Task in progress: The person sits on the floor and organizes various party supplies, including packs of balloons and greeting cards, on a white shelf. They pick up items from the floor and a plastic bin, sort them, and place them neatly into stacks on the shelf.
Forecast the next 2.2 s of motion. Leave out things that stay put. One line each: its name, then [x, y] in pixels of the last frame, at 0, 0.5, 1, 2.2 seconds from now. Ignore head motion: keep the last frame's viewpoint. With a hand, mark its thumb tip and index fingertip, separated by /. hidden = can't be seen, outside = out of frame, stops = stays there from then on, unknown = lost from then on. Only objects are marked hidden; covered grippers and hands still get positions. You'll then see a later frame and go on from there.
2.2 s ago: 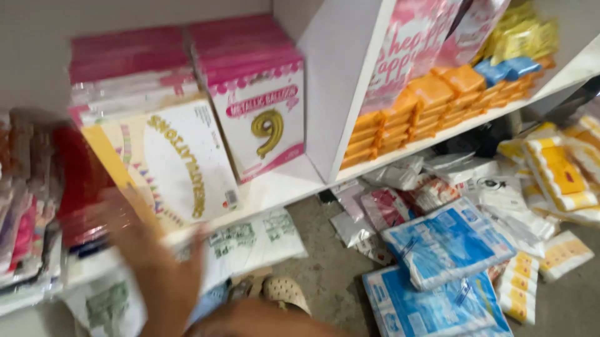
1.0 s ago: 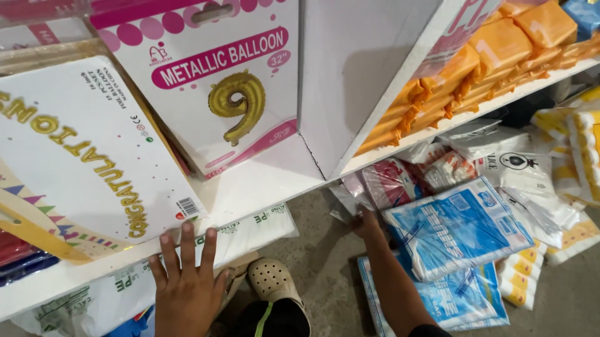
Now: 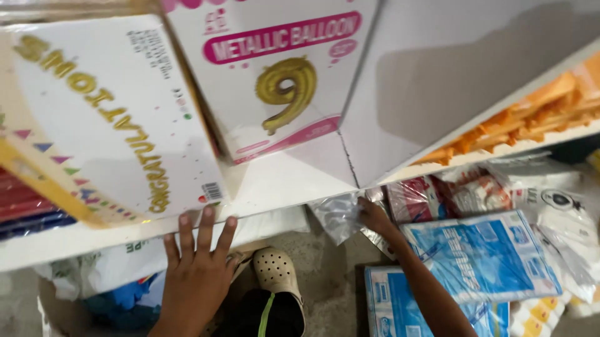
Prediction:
left hand: [237, 261]/[233, 216] [242, 255]/[232, 216] [245, 260]/[241, 215] [223, 264]/[238, 218]
right hand: [360, 214]/[358, 207] [354, 225]/[359, 219] [358, 199]/[365, 182] [346, 228]/[347, 221]

